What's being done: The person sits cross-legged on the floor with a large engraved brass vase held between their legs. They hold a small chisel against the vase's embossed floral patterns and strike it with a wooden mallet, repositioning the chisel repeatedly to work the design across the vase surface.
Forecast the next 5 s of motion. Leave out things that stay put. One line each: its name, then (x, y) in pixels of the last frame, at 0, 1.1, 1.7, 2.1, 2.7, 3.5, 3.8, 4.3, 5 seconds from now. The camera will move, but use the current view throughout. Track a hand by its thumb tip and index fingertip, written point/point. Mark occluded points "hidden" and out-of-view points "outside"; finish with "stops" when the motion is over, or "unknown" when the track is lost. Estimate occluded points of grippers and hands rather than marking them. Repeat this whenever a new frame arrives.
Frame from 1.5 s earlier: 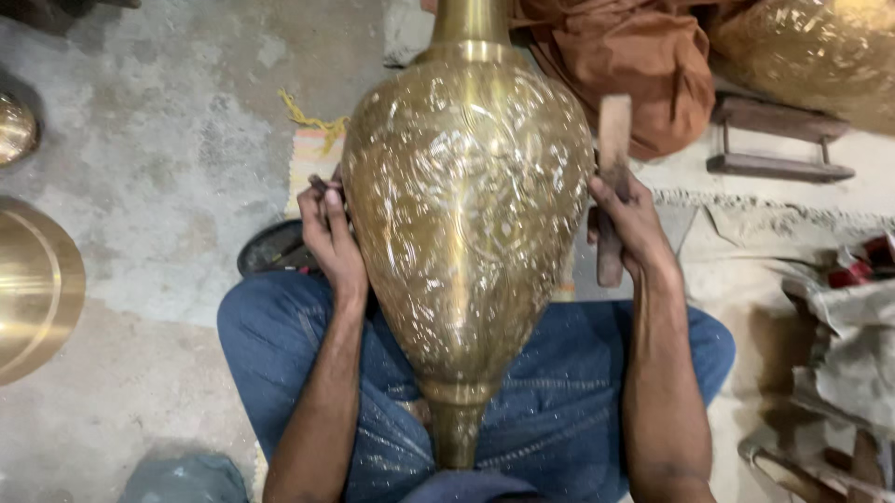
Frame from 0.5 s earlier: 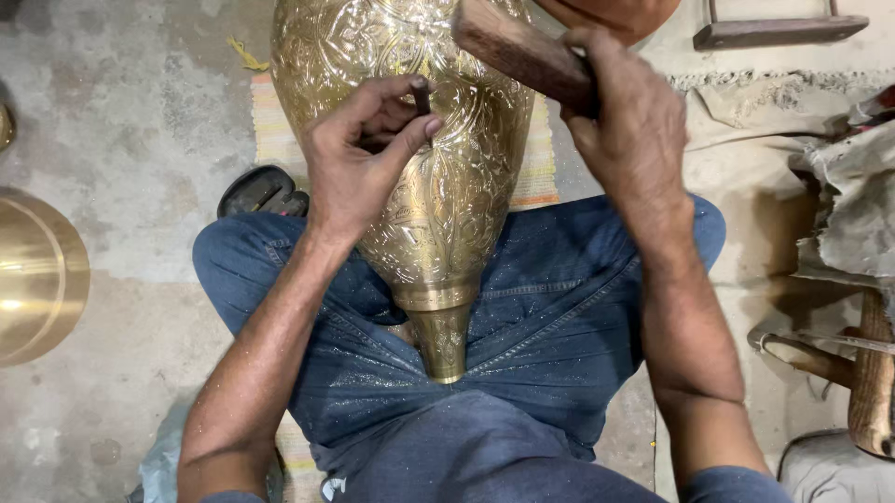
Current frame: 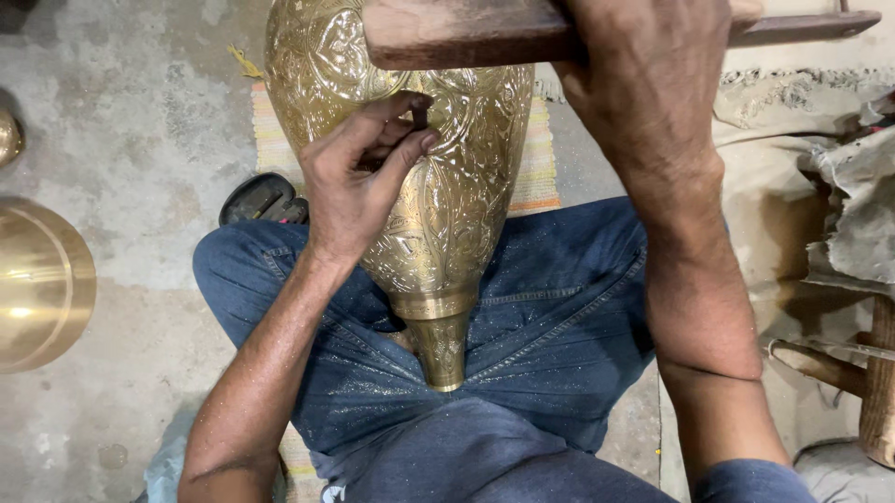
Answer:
small metal chisel: (421, 117) (425, 116) (430, 117) (431, 122) (439, 116) (441, 120) (448, 115) stops
wooden mallet stick: (552, 31) (554, 35) (534, 78) (529, 91) (587, 63) (545, 103) (600, 78) (626, 83) (610, 101)
left hand: (428, 140)/(416, 104) (426, 141)/(419, 102) (433, 140)/(424, 123) (434, 142)/(429, 115) (430, 141)/(428, 105) (441, 145)/(441, 100) (439, 147)/(442, 103) (444, 150)/(446, 101) (443, 150)/(450, 101)
right hand: (563, 39)/outside (522, 74)/(533, 6) (556, 67)/(557, 43) (541, 92)/(562, 83) (540, 100)/(564, 56) (577, 104)/(587, 95) (562, 113)/(596, 94) (558, 122)/(567, 132) (581, 117)/(592, 103)

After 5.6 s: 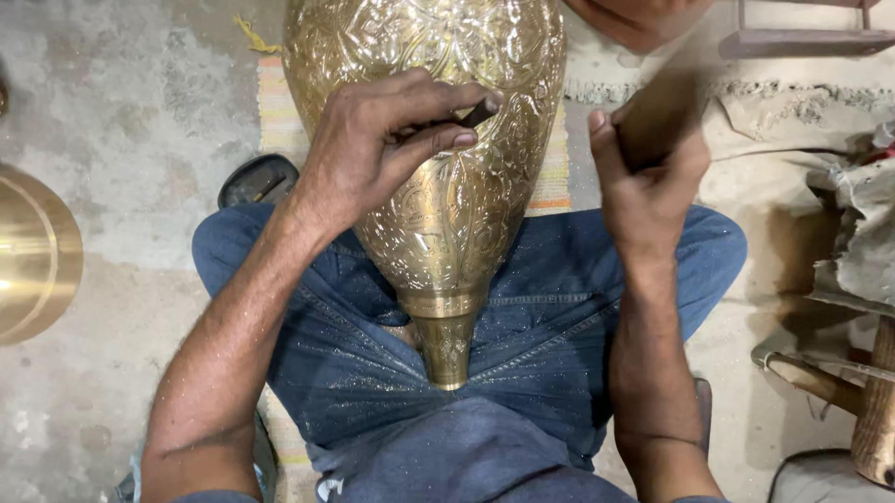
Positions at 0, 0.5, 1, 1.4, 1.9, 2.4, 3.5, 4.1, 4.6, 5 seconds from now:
small metal chisel: (477, 115) (479, 117) (479, 119) (480, 122) (471, 127) (445, 105) (441, 97) (442, 103) (440, 105) (445, 98)
wooden mallet stick: (660, 112) (658, 101) (591, 137) (624, 114) (563, 143) (558, 111) (580, 40) (557, 80) (554, 80) (584, 45)
left hand: (471, 145)/(485, 97) (465, 147)/(484, 98) (470, 147)/(492, 101) (465, 146)/(485, 104) (470, 150)/(482, 105) (444, 121)/(443, 83) (439, 124)/(436, 79) (442, 120)/(444, 83) (442, 121)/(437, 90) (442, 124)/(434, 82)
right hand: (604, 116)/(629, 113) (588, 134)/(608, 130) (589, 166)/(588, 143) (577, 148)/(603, 134) (587, 153)/(592, 146) (580, 128)/(592, 114) (600, 66)/outside (579, 76)/(594, 70) (576, 99)/(591, 70) (586, 93)/(585, 51)

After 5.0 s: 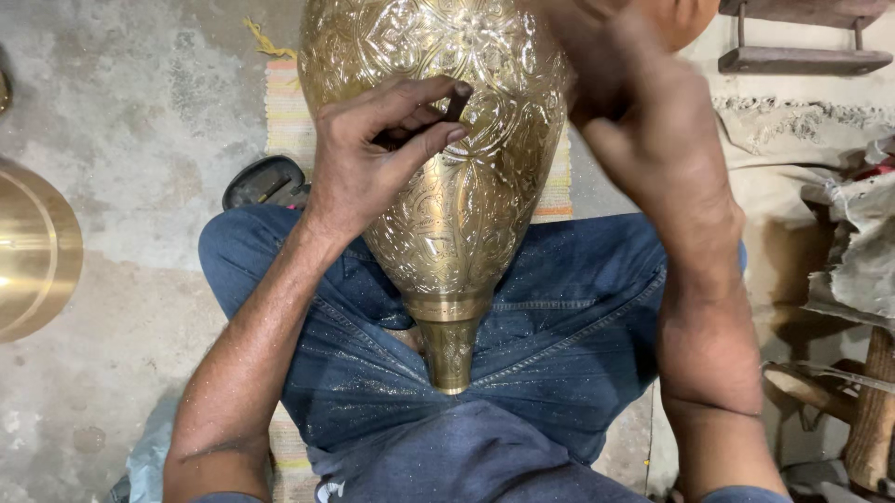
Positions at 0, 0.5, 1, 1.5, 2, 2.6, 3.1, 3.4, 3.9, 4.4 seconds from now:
small metal chisel: (456, 106) (453, 112) (453, 115) (247, 86) (263, 80) (442, 118) (449, 123) (452, 119) stops
wooden mallet stick: (594, 59) (563, 92) (562, 88) (662, 35) (652, 45) (573, 93) (626, 44) (602, 50) (566, 75) (556, 85)
left hand: (452, 131)/(446, 90) (452, 128)/(448, 102) (452, 135)/(444, 100) (247, 85)/(233, 73) (276, 80)/(245, 57) (447, 142)/(433, 105) (454, 145)/(443, 108) (451, 143)/(441, 105) (459, 145)/(454, 107) (462, 144)/(452, 128)
right hand: (595, 105)/(596, 64) (579, 93)/(597, 74) (595, 88)/(604, 70) (608, 53)/(633, 41) (607, 59)/(631, 36) (588, 114)/(585, 69) (573, 67)/(618, 57) (575, 71)/(593, 42) (564, 81)/(577, 66) (574, 72)/(581, 61)

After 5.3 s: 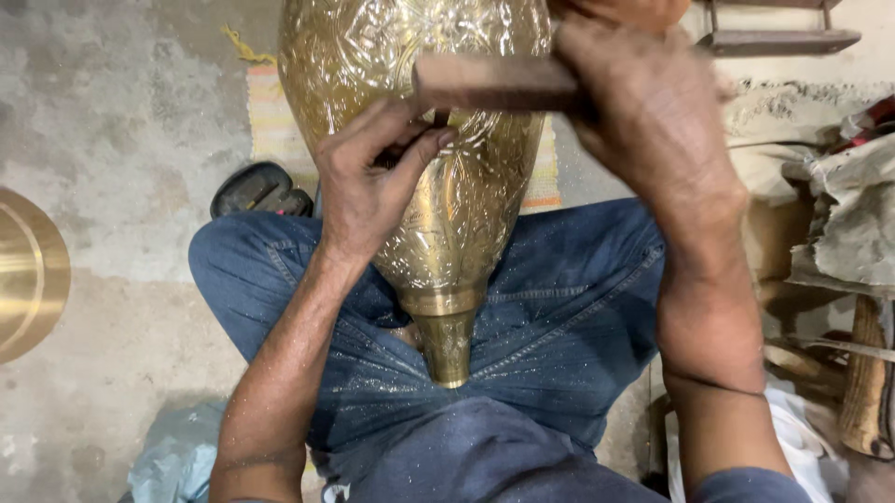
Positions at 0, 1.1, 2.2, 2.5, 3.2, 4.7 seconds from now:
small metal chisel: (441, 119) (440, 111) (434, 127) (336, 120) (424, 131) (426, 122)
wooden mallet stick: (552, 84) (644, 66) (541, 98) (546, 86) hidden (561, 41)
left hand: (447, 137)/(439, 109) (446, 136)/(434, 92) (429, 142)/(422, 119) (365, 127)/(342, 98) (437, 149)/(413, 114) (432, 144)/(418, 118)
right hand: (560, 58)/(571, 60) (607, 27)/(607, 32) (557, 103)/(569, 72) (559, 99)/(570, 59) unknown

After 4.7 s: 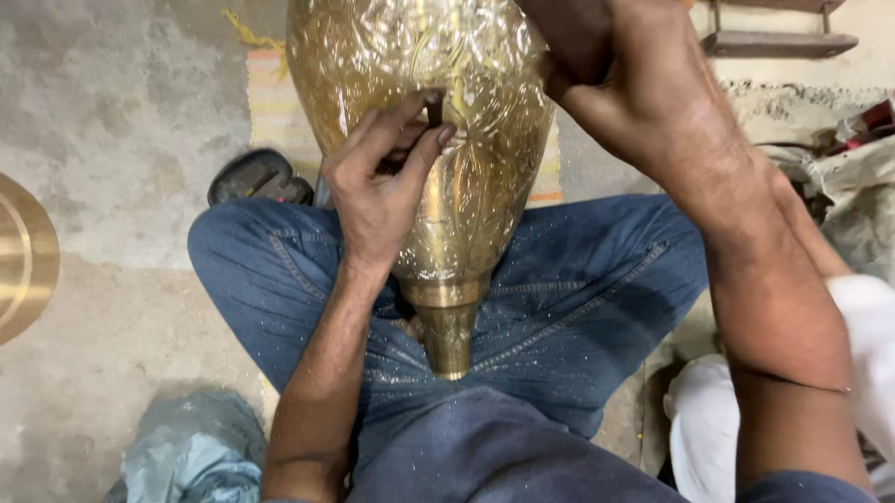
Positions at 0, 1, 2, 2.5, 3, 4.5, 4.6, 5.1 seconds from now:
small metal chisel: (435, 113) (437, 127) (443, 121) (425, 129) (427, 127) (427, 128) (427, 126) (429, 135)
wooden mallet stick: (576, 35) (548, 84) (559, 53) (562, 57) (554, 23) (635, 41) (625, 59) (554, 81)
right hand: (563, 67)/(566, 15) (554, 75)/(557, 49) (556, 81)/(571, 31) (570, 44)/(567, 30) (546, 49)/(567, 10) (591, 3)/(587, 34) outside/(599, 11) (584, 50)/(598, 54)

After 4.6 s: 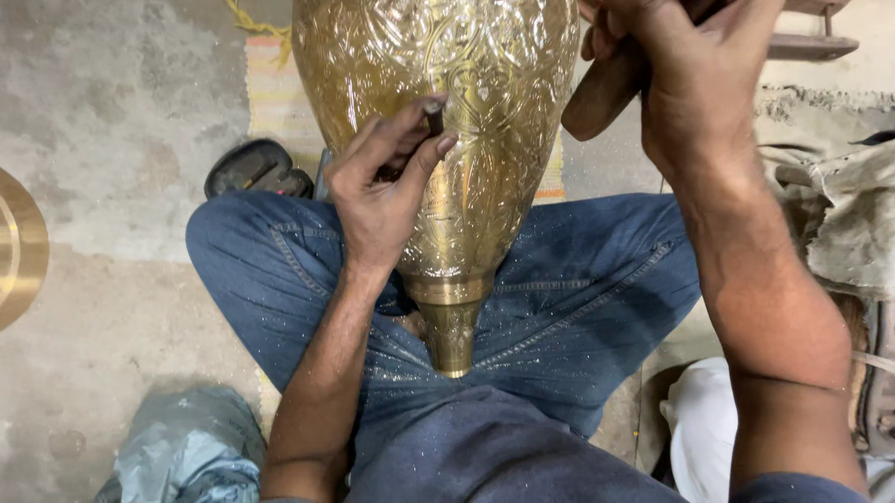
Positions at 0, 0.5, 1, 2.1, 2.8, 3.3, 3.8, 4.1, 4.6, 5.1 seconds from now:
small metal chisel: (435, 120) (437, 129) (434, 135) hidden (286, 71) (263, 63) (440, 133) (447, 130) (442, 129) (446, 136)
wooden mallet stick: (643, 56) (566, 77) (566, 88) (542, 102) (600, 21) (632, 25) (575, 106) (576, 82) (569, 34) (553, 68)
left hand: (442, 146)/(426, 110) (441, 145)/(428, 114) (442, 141)/(432, 113) (382, 142)/(377, 124) (294, 59)/(303, 53) (277, 61)/(273, 60) (455, 148)/(439, 115) (456, 146)/(439, 115) (452, 146)/(432, 119) (456, 151)/(439, 129)
right hand: outside/(619, 6) (598, 46)/(612, 50) (588, 70)/(592, 37) (567, 101)/(567, 64) outside/(549, 24) outside (572, 129)/(579, 71) (572, 89)/(589, 50) (598, 59)/(597, 27) (593, 57)/(592, 32)

